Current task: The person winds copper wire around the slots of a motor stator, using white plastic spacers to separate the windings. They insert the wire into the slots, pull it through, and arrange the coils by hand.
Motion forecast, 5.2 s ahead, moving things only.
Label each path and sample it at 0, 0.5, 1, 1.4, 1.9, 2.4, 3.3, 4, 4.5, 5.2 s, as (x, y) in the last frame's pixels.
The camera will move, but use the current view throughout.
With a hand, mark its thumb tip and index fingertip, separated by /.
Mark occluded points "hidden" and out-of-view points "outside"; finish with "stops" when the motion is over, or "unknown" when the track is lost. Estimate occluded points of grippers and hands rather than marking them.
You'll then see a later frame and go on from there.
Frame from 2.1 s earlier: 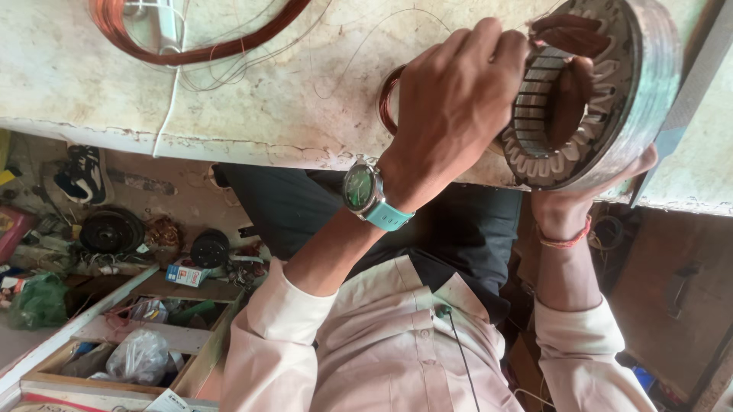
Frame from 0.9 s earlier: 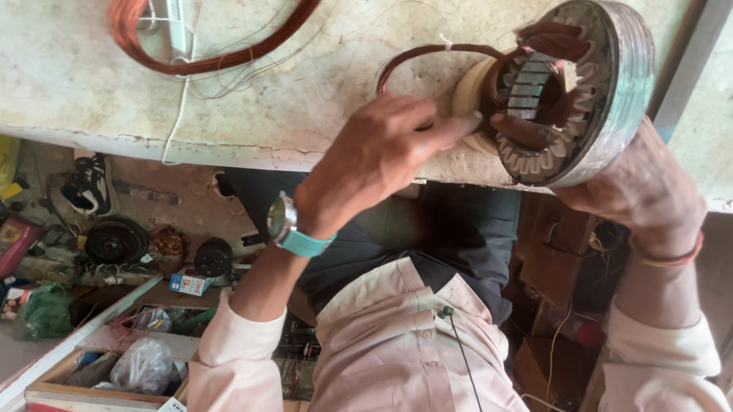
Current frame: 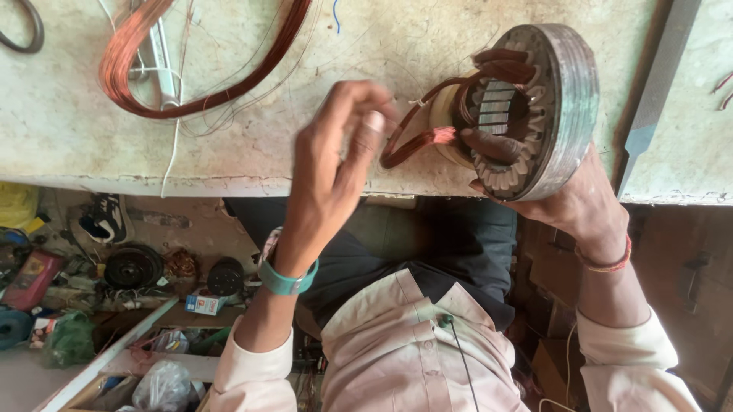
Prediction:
small copper wire coil: (429, 120) (450, 123) (466, 125) (485, 119) (496, 108) (505, 94) (521, 103) (504, 99) (512, 104) (512, 103)
left hand: (381, 112)/(388, 92) (446, 112)/(433, 95) (460, 100)/(446, 87) (458, 103)/(452, 71) (481, 91)/(469, 66) (475, 90)/(469, 61) (470, 118)/(480, 106) (445, 107)/(468, 106) (466, 118)/(481, 114) (459, 119)/(471, 105)
right hand: (476, 184)/(475, 133) (474, 182)/(485, 131) (473, 186)/(485, 134) (468, 188)/(487, 131) (551, 132)/(534, 106) (579, 92)/(564, 79) (564, 110)/(566, 91) (536, 116)/(543, 100) (524, 140)/(529, 100) (518, 141)/(530, 101)

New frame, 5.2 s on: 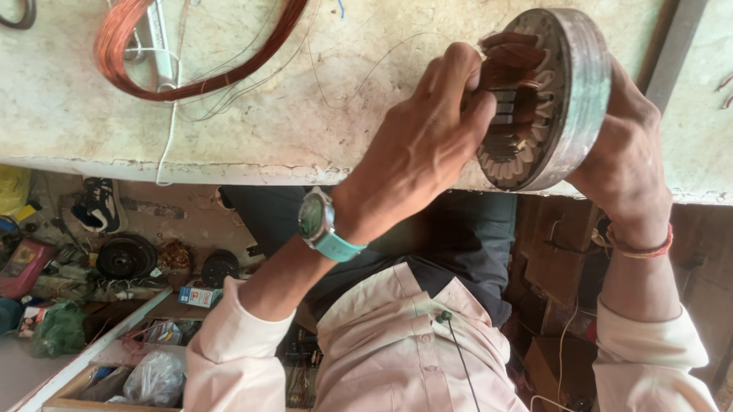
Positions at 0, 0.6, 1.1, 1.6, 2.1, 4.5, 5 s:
small copper wire coil: (515, 97) (517, 96) (517, 100) (520, 97) (507, 85) (496, 89) (496, 89)
left hand: (461, 113)/(474, 98) (483, 110)/(475, 100) (487, 108)/(465, 114) (469, 105)/(468, 111) (479, 116)/(469, 121) unknown
right hand: (520, 136)/(533, 96) (521, 129)/(540, 90) (516, 129)/(531, 103) (523, 129)/(538, 107) (524, 135)/(540, 94) (554, 88)/(559, 72) (555, 87)/(565, 61)

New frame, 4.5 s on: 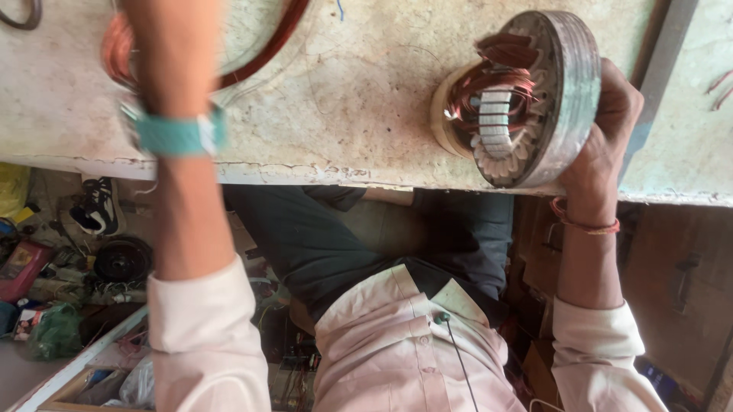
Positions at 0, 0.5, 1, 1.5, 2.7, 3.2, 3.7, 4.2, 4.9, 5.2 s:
small copper wire coil: (493, 92) (492, 91) (495, 89) (504, 89) (504, 89) (504, 89) (504, 89) (504, 89) (514, 86) (514, 85)
white plastic spacer strip: hidden hidden hidden (463, 111) (514, 171) (484, 129) (478, 125) (493, 129) hidden hidden
right hand: (549, 91)/(555, 75) (550, 89)/(560, 65) (556, 95)/(567, 64) (611, 162)/(630, 136) (507, 184)/(533, 168) (561, 156)/(624, 104) (563, 155)/(611, 106) (566, 158)/(603, 110) stops

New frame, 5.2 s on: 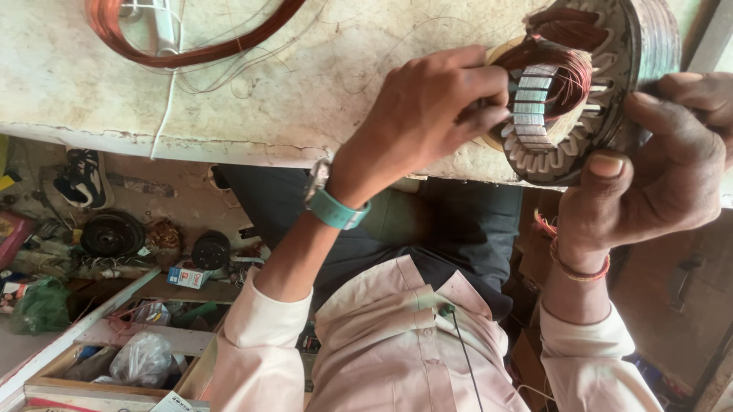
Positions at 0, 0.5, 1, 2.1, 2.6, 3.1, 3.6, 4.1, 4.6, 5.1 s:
round metal motor stator: (593, 88) (592, 86) (590, 87) (585, 86) (585, 87) (592, 94) (592, 95) (597, 97) (600, 97) (608, 100)
small copper wire coil: (544, 71) (538, 74) (530, 88) (541, 88) (542, 103) (533, 111) (536, 116) (545, 122) (548, 125) (556, 127)
left hand: (505, 116)/(486, 102) (486, 127)/(504, 95) (492, 134)/(471, 75) (496, 91)/(512, 64) (507, 106)/(518, 73) (518, 163)/(525, 136) (499, 98)/(515, 72) (513, 95)/(529, 34) (510, 94)/(524, 34) (516, 104)/(526, 34)
right hand: (600, 159)/(644, 99) (612, 173)/(712, 95) (681, 125)/outside (549, 92)/(610, 39) (551, 100)/(590, 56) (554, 140)/(576, 106) (561, 156)/(578, 133) (571, 172)/(596, 145) (615, 93)/(625, 79) (610, 121)/(648, 98)

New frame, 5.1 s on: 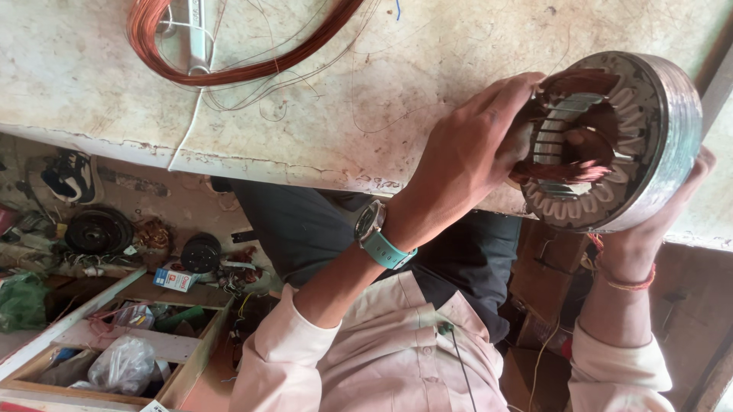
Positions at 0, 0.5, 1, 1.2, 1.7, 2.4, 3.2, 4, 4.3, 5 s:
round metal motor stator: (613, 142) (615, 144) (618, 148) (620, 141) (623, 142) (624, 146) (591, 143) (585, 136) (595, 137) (622, 167)
small copper wire coil: (559, 160) (563, 164) (564, 161) (566, 156) (570, 159) (571, 163) (538, 148) (533, 140) (542, 144) (569, 173)
left hand: (523, 137)/(538, 73) (524, 146)/(540, 76) (521, 123)/(538, 97) (528, 116)/(545, 78) (528, 133)/(527, 120) (522, 133)/(514, 128) (472, 110)/(481, 89) unknown
right hand: (611, 160)/(646, 140) (602, 181)/(679, 141) (609, 163)/(587, 125) (609, 164)/(655, 127) (641, 167)/(690, 133) (696, 140)/(648, 113) (621, 139)/(631, 103) (572, 150)/(635, 124) (571, 151)/(627, 116) (626, 172)/(620, 127)

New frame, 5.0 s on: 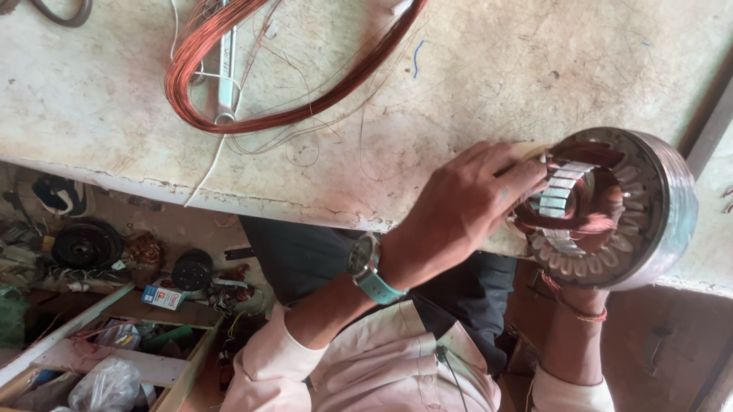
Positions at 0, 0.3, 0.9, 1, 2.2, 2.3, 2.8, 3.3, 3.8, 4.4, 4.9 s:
round metal motor stator: (613, 208) (627, 218) (629, 221) (631, 221) (634, 219) (633, 218) (635, 216) (628, 219) (626, 218) (542, 209) (505, 193)
small copper wire coil: (564, 211) (576, 222) (579, 226) (580, 226) (586, 225) (586, 224) (593, 223) (579, 223) (578, 222) (501, 203) (473, 185)
white plastic spacer strip: (543, 162) (531, 175) (505, 201) (505, 203) hidden hidden hidden hidden hidden hidden hidden
left hand: (533, 190)/(539, 171) (525, 208)/(535, 178) (523, 213)/(535, 184) (525, 214)/(537, 184) (527, 204)/(527, 189) (519, 195)/(516, 196) (549, 183)/(542, 180) (523, 210)/(539, 187) (521, 207)/(533, 188) (461, 212)/(495, 182) (441, 200)/(480, 175)
right hand: (617, 214)/(611, 170) (622, 203)/(619, 169) (628, 202)/(596, 172) (628, 206)/(601, 175) (586, 192)/(604, 169) (586, 188)/(601, 165) (584, 187)/(611, 159) (588, 187)/(613, 165) (575, 201)/(605, 174) (537, 225)/(568, 185) (544, 221)/(526, 179)

